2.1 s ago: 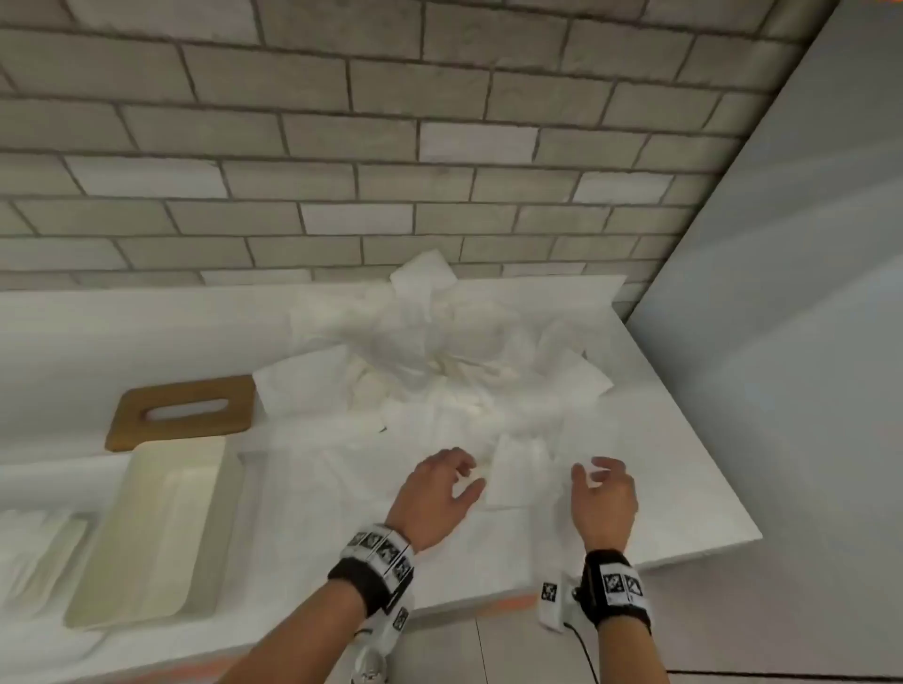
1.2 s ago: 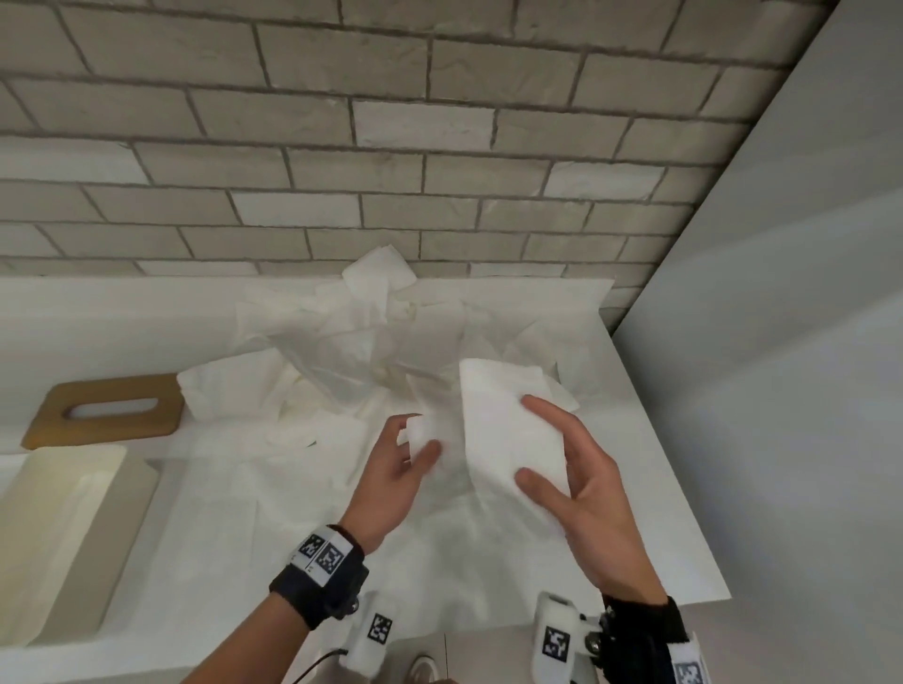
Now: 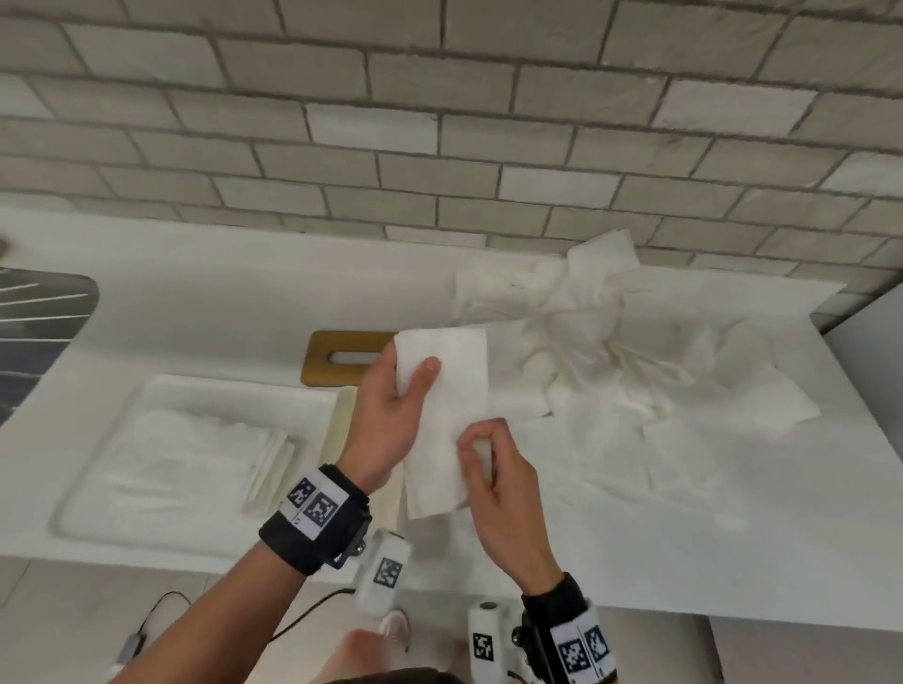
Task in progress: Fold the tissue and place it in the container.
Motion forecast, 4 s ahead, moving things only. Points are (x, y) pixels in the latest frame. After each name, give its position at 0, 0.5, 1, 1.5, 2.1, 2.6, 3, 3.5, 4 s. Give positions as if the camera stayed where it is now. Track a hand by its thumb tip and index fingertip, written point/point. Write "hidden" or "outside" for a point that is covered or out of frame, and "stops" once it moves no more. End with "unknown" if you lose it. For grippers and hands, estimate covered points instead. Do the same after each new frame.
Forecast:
white tissue: (444, 417) (345, 454) (372, 479) (371, 468) (371, 468) (371, 468) hidden hidden hidden
white tissue: hidden (532, 455) (532, 455) (522, 438) (593, 467) (536, 374) (407, 425) (355, 449) (377, 444)
left hand: (429, 357)/(430, 345) (343, 400)/(361, 371) (359, 514)/(391, 446) (499, 451)/(496, 434) (495, 461)/(448, 435) (509, 392)/(505, 356) (387, 381)/(415, 375) (349, 396)/(345, 367) (365, 495)/(385, 456)
right hand: (468, 449)/(468, 443) (368, 501)/(363, 489) (411, 469)/(409, 468) (511, 447)/(518, 425) (615, 459)/(593, 428) (554, 398)/(566, 330) (421, 442)/(442, 369) (367, 490)/(365, 477) (374, 487)/(378, 471)

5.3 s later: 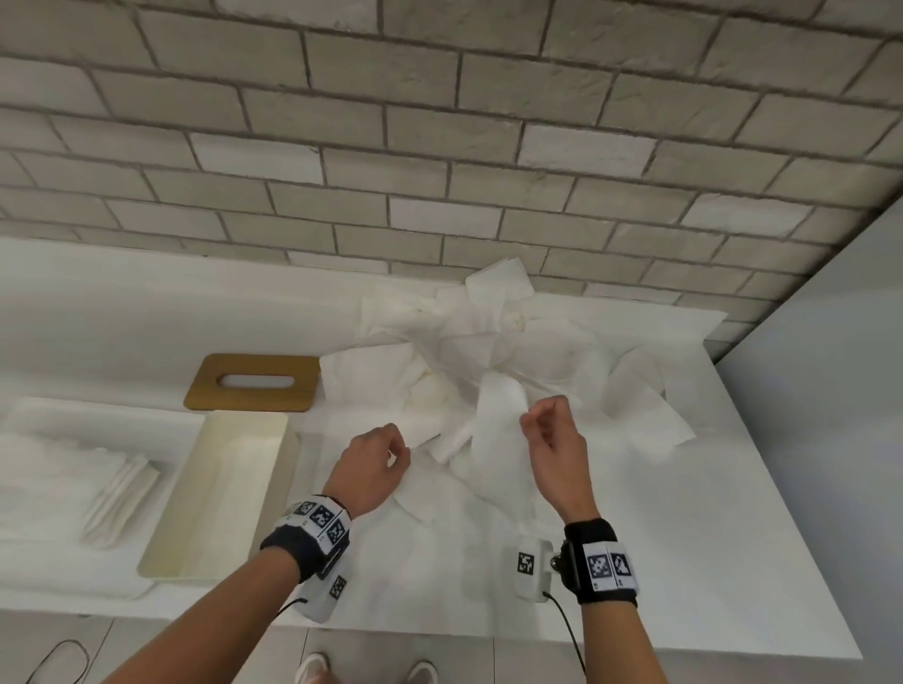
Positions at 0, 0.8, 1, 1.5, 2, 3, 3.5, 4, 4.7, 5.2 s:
white tissue: hidden (358, 412) (353, 420) (372, 368) (236, 443) (183, 488) (197, 486) (212, 484) (212, 484) hidden
white tissue: hidden (439, 460) (435, 445) (400, 445) hidden hidden hidden hidden hidden hidden
white tissue: hidden hidden hidden hidden hidden (468, 491) (468, 491) (496, 511) (416, 422) (272, 457)
left hand: (406, 454)/(399, 455) (351, 402)/(345, 393) (345, 406)/(347, 406) (362, 402)/(384, 393) (264, 408)/(307, 399) (221, 494)/(241, 462) (280, 467)/(283, 460) (433, 485)/(446, 450) (372, 395)/(352, 398) (238, 396)/(267, 395)
right hand: (529, 418)/(534, 420) (444, 454)/(463, 441) (448, 427)/(460, 429) (413, 385)/(413, 392) (339, 380)/(345, 402) (211, 531)/(222, 517) (457, 484)/(481, 498) (504, 507)/(521, 513) (428, 425)/(432, 378) (265, 470)/(303, 395)

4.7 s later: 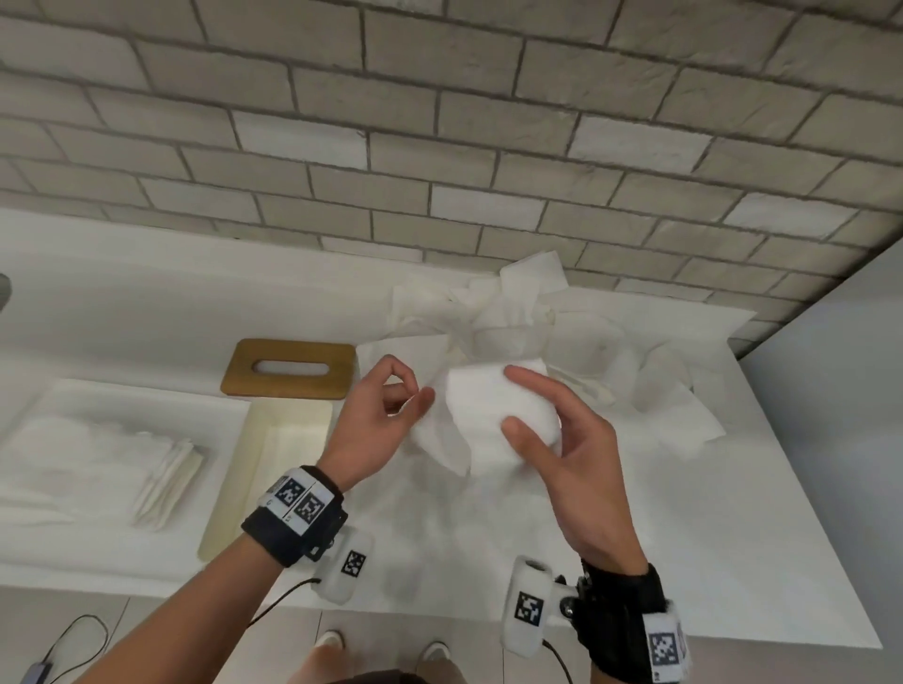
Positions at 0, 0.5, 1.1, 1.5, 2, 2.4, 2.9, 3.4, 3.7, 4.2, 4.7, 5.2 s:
white tissue: (487, 417) (350, 449) (266, 452) (242, 413) (268, 478) (276, 481) (286, 485) (286, 485) hidden hidden hidden hidden
white tissue: hidden hidden hidden hidden hidden hidden (462, 450) (456, 408) (425, 416) (331, 349) (182, 331) (132, 352)
white tissue: hidden hidden hidden hidden hidden hidden (580, 430) (565, 408) (496, 418) (324, 443) (237, 396) (275, 465)
left hand: (436, 389)/(414, 391) (312, 388)/(339, 387) (243, 397)/(269, 372) (240, 386)/(243, 358) (274, 426)/(282, 418) (336, 446)/(337, 448) (503, 505)/(467, 475) (452, 395)/(440, 373) (414, 367)/(442, 378) (324, 394)/(335, 389) (158, 300)/(161, 324) (114, 340)/(122, 339)
right hand: (508, 422)/(514, 376) (345, 463)/(383, 389) (268, 464)/(308, 389) (269, 437)/(312, 396) (275, 502)/(290, 477) (451, 475)/(445, 461) (600, 459)/(586, 439) (586, 400)/(594, 391) (519, 397)/(527, 396) (334, 396)/(337, 379) (258, 353)/(269, 357) (305, 535)/(276, 528)

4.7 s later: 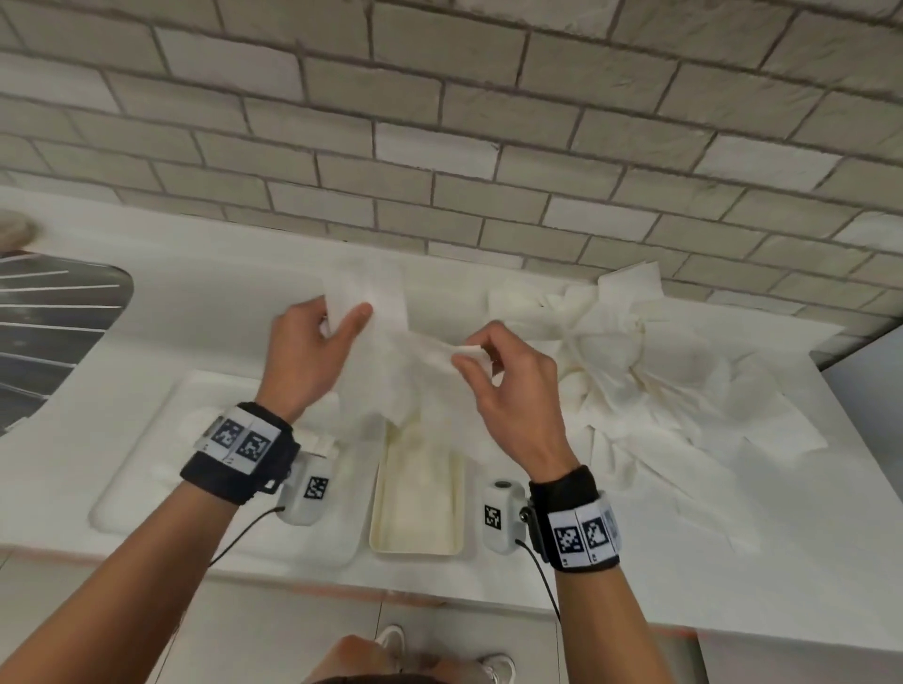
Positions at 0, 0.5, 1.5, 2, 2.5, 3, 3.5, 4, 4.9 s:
white tissue: (364, 331) (322, 350) (435, 388) (436, 441) (422, 478) (428, 477) (434, 477) (434, 477) hidden
white tissue: (444, 395) (418, 461) (424, 489) hidden hidden hidden hidden hidden hidden
white tissue: hidden hidden hidden (681, 473) (681, 473) (693, 455) (708, 448) (748, 460) (710, 395)
white tissue: hidden hidden hidden hidden hidden hidden (614, 442) (673, 416) (559, 383)
left hand: (364, 303)/(356, 325) (325, 339)/(321, 338) (459, 407)/(453, 387) (448, 387)/(434, 380) (406, 497)/(427, 449) (506, 445)/(497, 422) (619, 495)/(616, 467) (682, 420)/(657, 430) (553, 364)/(561, 362)
right hand: (462, 356)/(473, 360) (455, 528)/(432, 521) (450, 401)/(457, 392) (451, 481)/(453, 465) (427, 503)/(436, 478) (655, 474)/(663, 448) (706, 458)/(706, 454) (727, 454)/(712, 447) (681, 405)/(683, 410)

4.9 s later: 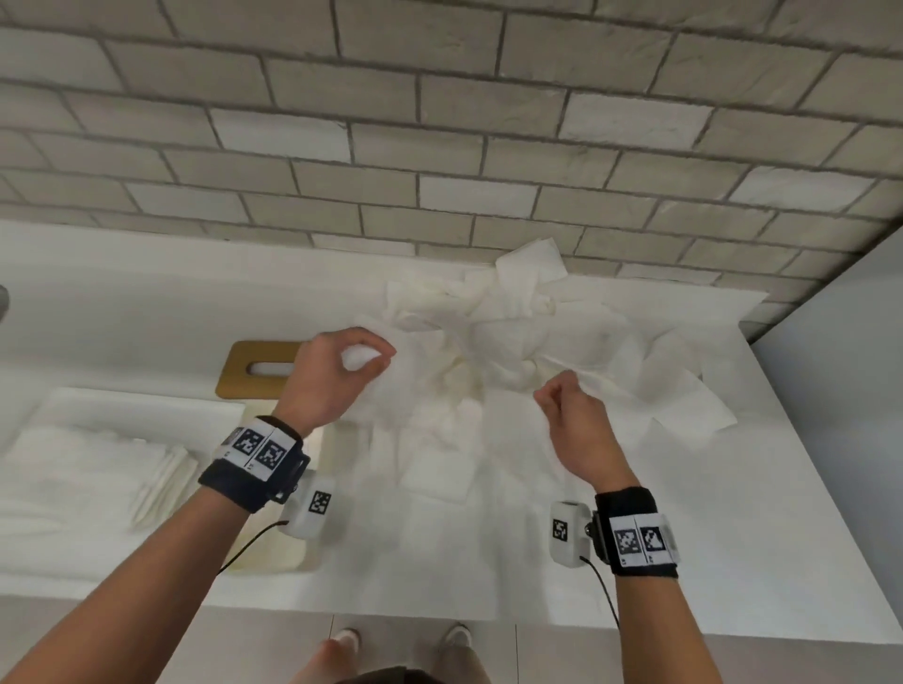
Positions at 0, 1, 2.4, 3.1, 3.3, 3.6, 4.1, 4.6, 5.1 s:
white tissue: (543, 381) (223, 489) hidden hidden hidden hidden hidden hidden hidden
white tissue: (392, 378) (124, 372) (268, 501) (268, 501) (268, 501) hidden hidden hidden hidden
white tissue: hidden hidden (471, 476) (519, 505) (476, 484) (339, 472) (267, 483) (276, 473) (276, 473)
left hand: (385, 357)/(391, 356) (146, 385)/(152, 364) (307, 489)/(316, 442) (512, 528)/(483, 464) (482, 468)/(470, 453) (329, 416)/(321, 405) (270, 433)/(288, 404) (375, 472)/(380, 461) (441, 475)/(419, 445)
right hand: (541, 392)/(544, 397) (280, 508)/(285, 486) (484, 499)/(488, 496) (522, 508)/(525, 487) (476, 482)/(487, 457) (355, 485)/(399, 438) (273, 528)/(284, 505) (481, 454)/(498, 446) (509, 464)/(512, 462)

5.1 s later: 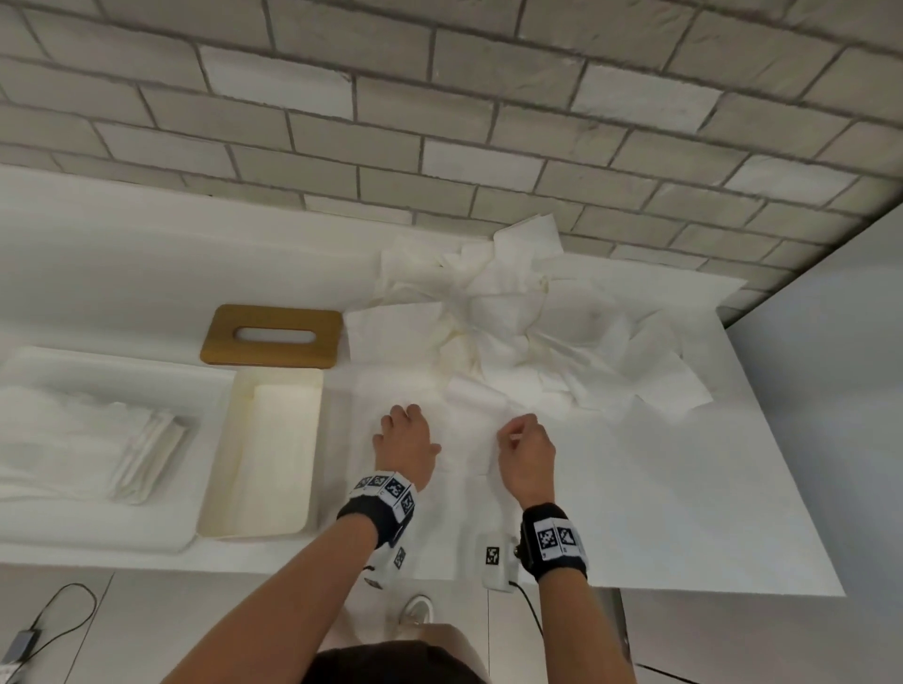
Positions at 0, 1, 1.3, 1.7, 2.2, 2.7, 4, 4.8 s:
white tissue: (473, 430) (469, 400) (429, 401) (292, 379) (237, 438) (246, 474) hidden hidden
white tissue: hidden hidden hidden hidden (307, 426) (307, 426) (406, 420) (235, 445)
white tissue: hidden hidden hidden hidden hidden (464, 392) (517, 398) (377, 363)
left hand: (436, 444)/(414, 415) (437, 344)/(459, 362) (401, 334)/(425, 345) (289, 326)/(298, 328) (246, 387)/(256, 365) (289, 406)/(292, 390) (388, 377)/(383, 366) (252, 410)/(240, 363)
right hand: (503, 435)/(506, 433) (491, 414)/(479, 364) (448, 411)/(439, 355) (329, 392)/(381, 359) (280, 476)/(275, 458) (417, 415)/(424, 396) (503, 426)/(535, 418) (396, 378)/(382, 333)

